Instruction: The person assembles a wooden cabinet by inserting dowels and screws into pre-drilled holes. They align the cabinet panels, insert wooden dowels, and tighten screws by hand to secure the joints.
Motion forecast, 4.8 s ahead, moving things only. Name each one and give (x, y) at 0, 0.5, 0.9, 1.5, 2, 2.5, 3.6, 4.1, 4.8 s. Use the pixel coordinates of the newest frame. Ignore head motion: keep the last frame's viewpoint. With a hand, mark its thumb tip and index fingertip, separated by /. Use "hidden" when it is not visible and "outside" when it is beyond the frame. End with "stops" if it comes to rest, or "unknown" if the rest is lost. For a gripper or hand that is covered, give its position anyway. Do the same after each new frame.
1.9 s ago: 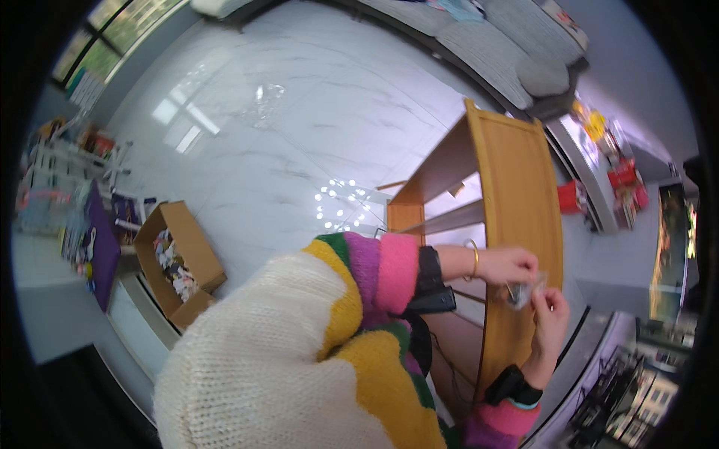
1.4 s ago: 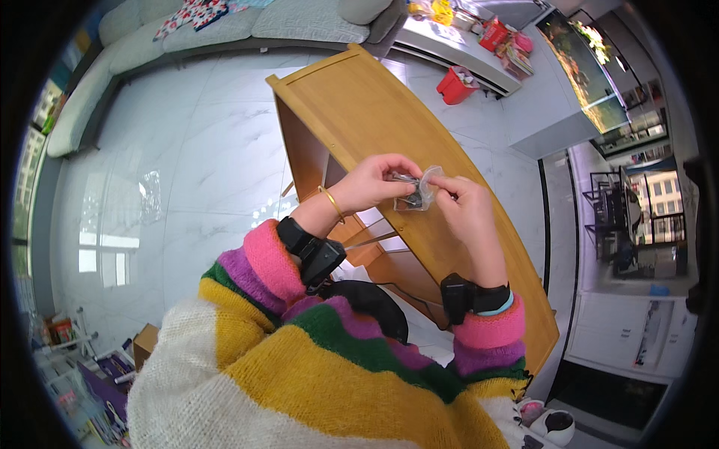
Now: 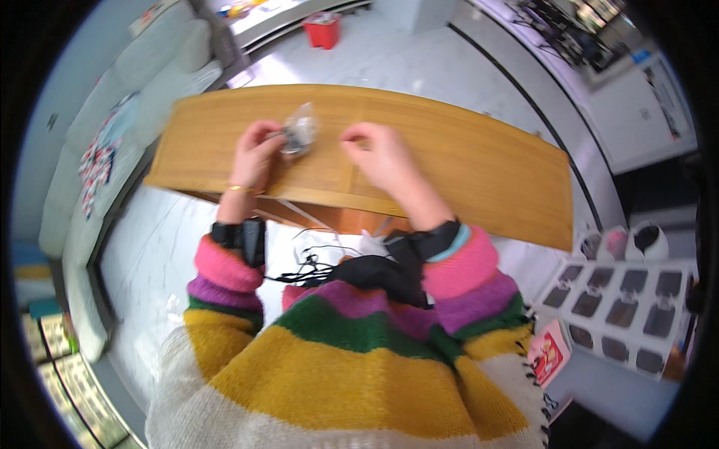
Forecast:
small clear plastic bag of hardware: (297, 132) (306, 152) (284, 135) (298, 155) stops
left hand: (281, 137)/(280, 128) (290, 149)/(289, 140) (262, 136)/(262, 126) (446, 244)/(438, 214) (451, 228)/(449, 221) (457, 248)/(455, 235) (476, 270)/(467, 246) (486, 260)/(480, 253) (485, 261)/(478, 245)
right hand: (343, 143)/(345, 139) (320, 148)/(318, 136) (348, 159)/(346, 151) (573, 146)/(567, 140) (522, 108)/(514, 105) (481, 149)/(466, 126) (474, 141)/(467, 134) (477, 127)/(471, 128) (483, 127)/(474, 124)

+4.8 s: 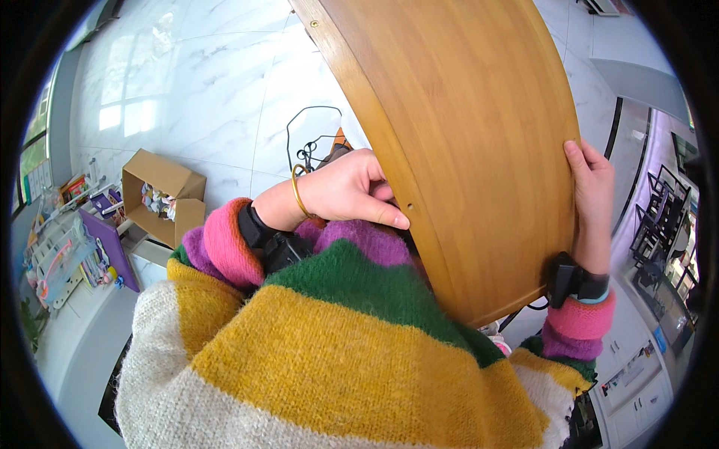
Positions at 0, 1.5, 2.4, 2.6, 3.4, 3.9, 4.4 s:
silver hex key: hidden hidden hidden hidden (515, 233) (518, 179) (509, 180)
left hand: (402, 227)/(418, 204) (425, 208)/(404, 192) (424, 208)/(390, 189) (424, 208)/(406, 190) (442, 215)/(450, 203) (440, 183)/(449, 169) (438, 165)/(442, 159)
right hand: (568, 142)/(562, 132) (458, 212)/(458, 203) (440, 200)/(447, 198) (436, 203)/(443, 204) (529, 213)/(522, 199) (530, 192)/(535, 185) (519, 193)/(514, 176)

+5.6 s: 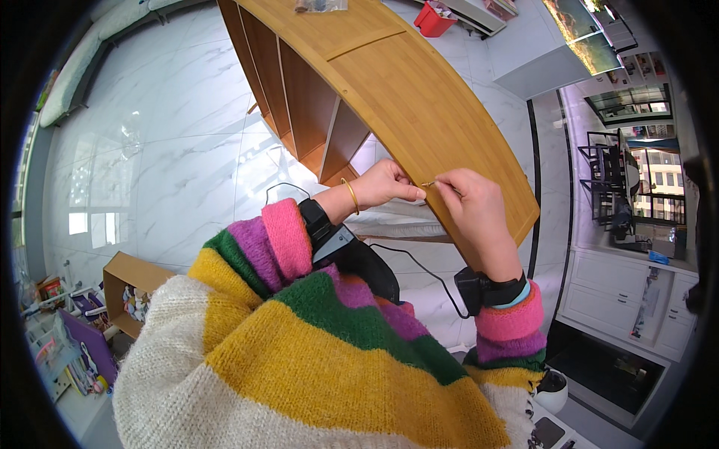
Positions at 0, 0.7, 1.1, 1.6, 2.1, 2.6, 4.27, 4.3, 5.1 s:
silver hex key: (433, 182) (432, 186) (434, 184) (433, 206) (421, 208) (438, 178) hidden hidden hidden
right hand: (442, 184)/(444, 183) (445, 188)/(443, 186) (442, 187)/(449, 190) (431, 197)/(429, 193) (433, 205)/(435, 195) (447, 164)/(447, 156) (408, 157)/(416, 157) (410, 145)/(417, 145) (395, 152)/(401, 147)

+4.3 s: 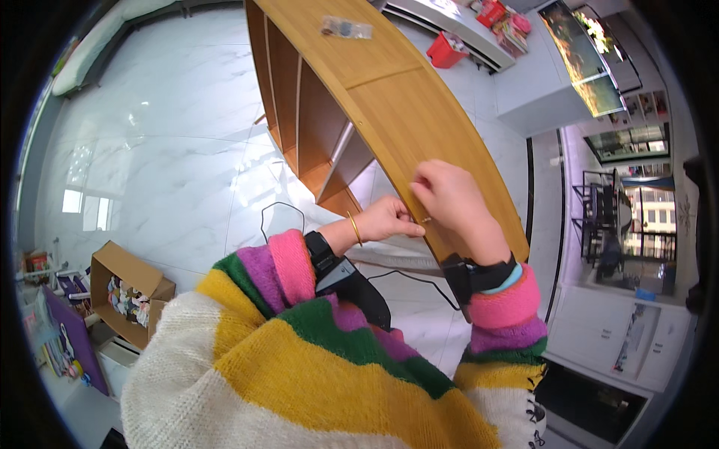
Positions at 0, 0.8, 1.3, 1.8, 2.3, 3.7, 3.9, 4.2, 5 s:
silver hex key: hidden hidden (440, 227) (441, 227) (442, 226) hidden (438, 240) (438, 205) (439, 238)
left hand: (419, 233)/(411, 231) (420, 227)/(418, 225) (422, 230)/(424, 223) (421, 231)/(417, 228) (423, 234)/(407, 230) (422, 218)/(420, 211) stops
right hand: (417, 181)/(424, 182) (402, 187)/(409, 183) (450, 249)/(456, 247) (417, 181)/(422, 180) (451, 239)/(461, 244) (454, 228)/(445, 219) (443, 232)/(446, 221) (424, 183)/(436, 208) (429, 222)/(437, 219)

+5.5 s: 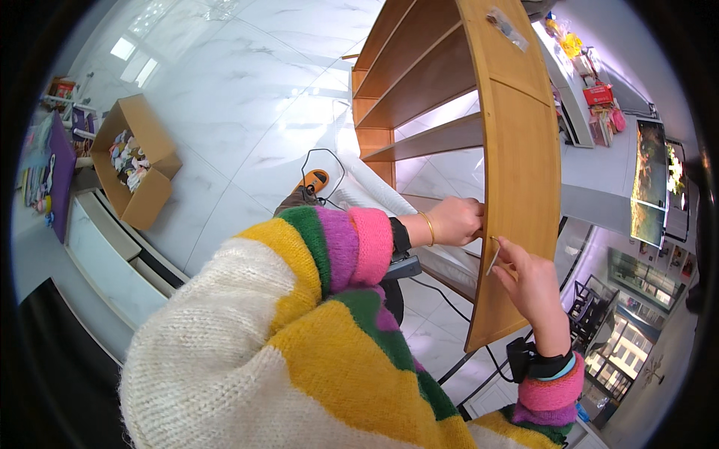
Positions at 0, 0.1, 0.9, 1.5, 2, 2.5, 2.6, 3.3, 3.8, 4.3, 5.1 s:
silver hex key: (493, 259) (495, 259) (508, 227) (497, 238) (486, 248) (482, 251) (473, 254) (504, 223) (494, 236) (483, 250) (499, 225)
right hand: (498, 271)/(503, 242) (500, 272)/(504, 241) (512, 213)/(513, 220) (496, 237)/(516, 235) (484, 255)/(489, 229) (484, 262)/(494, 244) (480, 255)/(492, 253) (506, 227)/(520, 213) (494, 235)/(509, 232) (482, 262)/(487, 241) (503, 209)/(496, 232)

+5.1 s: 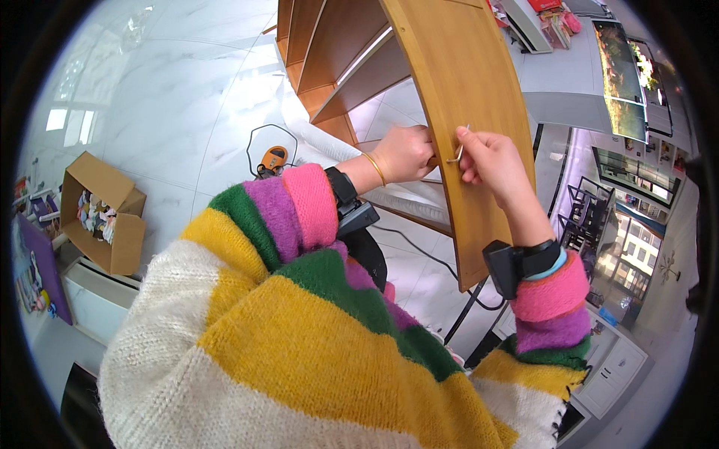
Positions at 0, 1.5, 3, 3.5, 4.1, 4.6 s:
silver hex key: (461, 147) (444, 196) hidden (471, 182) (471, 165) (471, 152)
left hand: (434, 159)/(436, 152) (429, 165)/(430, 154) (438, 171)/(427, 169) (440, 180)/(434, 180) (433, 174)/(429, 172) (341, 60)/(351, 57)
right hand: (459, 129)/(460, 157) (450, 190)/(468, 181) (460, 136)/(473, 166) (486, 156)/(473, 189) (474, 157)/(475, 180) (458, 160)/(452, 177)

